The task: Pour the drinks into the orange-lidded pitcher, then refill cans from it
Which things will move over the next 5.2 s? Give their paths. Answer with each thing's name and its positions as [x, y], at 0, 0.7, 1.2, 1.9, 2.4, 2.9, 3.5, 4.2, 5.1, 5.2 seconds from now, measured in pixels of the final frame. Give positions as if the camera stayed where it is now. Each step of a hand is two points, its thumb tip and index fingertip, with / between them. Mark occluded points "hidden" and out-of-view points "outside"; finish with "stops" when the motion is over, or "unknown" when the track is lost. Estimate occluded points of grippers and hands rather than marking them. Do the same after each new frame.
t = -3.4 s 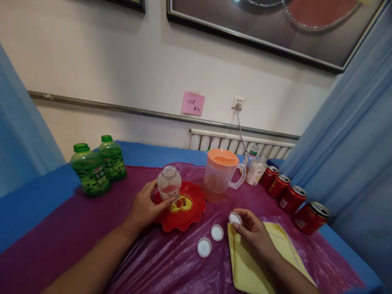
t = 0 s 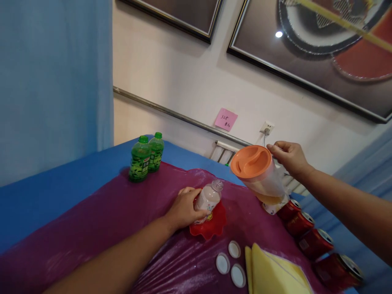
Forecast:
right hand: [266, 146]/[279, 158] [260, 148]/[278, 156] [258, 147]/[276, 155] [257, 147]/[276, 155] [260, 146]/[277, 155] [260, 145]/[279, 154] [261, 145]/[278, 153] [263, 144]/[279, 153] stops

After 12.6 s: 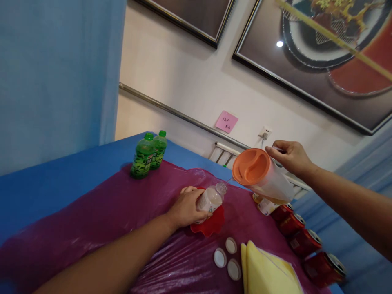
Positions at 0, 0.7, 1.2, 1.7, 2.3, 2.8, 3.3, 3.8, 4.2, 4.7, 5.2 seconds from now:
orange-lidded pitcher: [262, 176] [261, 176] [261, 176] [261, 176] [262, 176] [262, 176] [262, 176] [261, 177] [256, 182] [248, 187] [245, 189]
left hand: [212, 217]/[209, 196] [212, 217]/[209, 196] [211, 217]/[209, 196] [211, 218]/[209, 197] [211, 218]/[209, 196] [211, 218]/[209, 197] [211, 218]/[209, 197] [211, 218]/[209, 198] [210, 218]/[209, 196] [208, 213]/[206, 190] [208, 208]/[207, 189]
right hand: [265, 149]/[281, 157] [264, 149]/[281, 157] [263, 150]/[281, 157] [262, 150]/[281, 158] [263, 150]/[282, 158] [263, 150]/[283, 157] [264, 151]/[282, 158] [263, 151]/[280, 158] [261, 157]/[275, 167] [268, 170]/[270, 180] [268, 183]/[266, 193]

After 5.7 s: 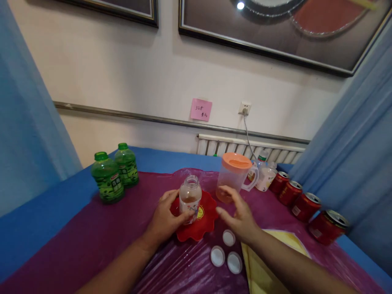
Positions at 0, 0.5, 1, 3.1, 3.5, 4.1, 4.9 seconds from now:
small clear plastic bottle: [190, 199] [199, 201] [275, 187] [283, 187] [284, 182] [272, 184] [272, 186]
white bottle cap: [234, 262] [234, 262] [234, 262] [233, 257] [254, 213] [276, 167] [276, 169]
left hand: [191, 210]/[185, 193] [194, 218]/[189, 190] [186, 200]/[185, 190] [233, 270]/[250, 260] [245, 249]/[256, 251] [284, 171]/[285, 162] [288, 175]/[285, 169]
right hand: [219, 209]/[221, 188] [194, 213]/[200, 187] [273, 185]/[280, 179] unknown

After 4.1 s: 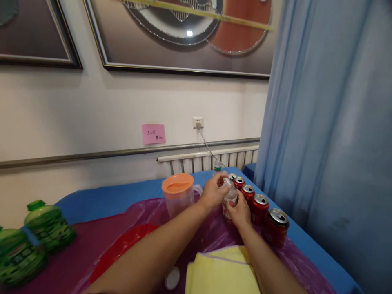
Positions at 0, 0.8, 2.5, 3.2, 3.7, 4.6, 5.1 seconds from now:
white bottle cap: [172, 278] [172, 278] hidden [226, 172] stops
left hand: [229, 188]/[229, 178] [237, 189]/[236, 183] unknown

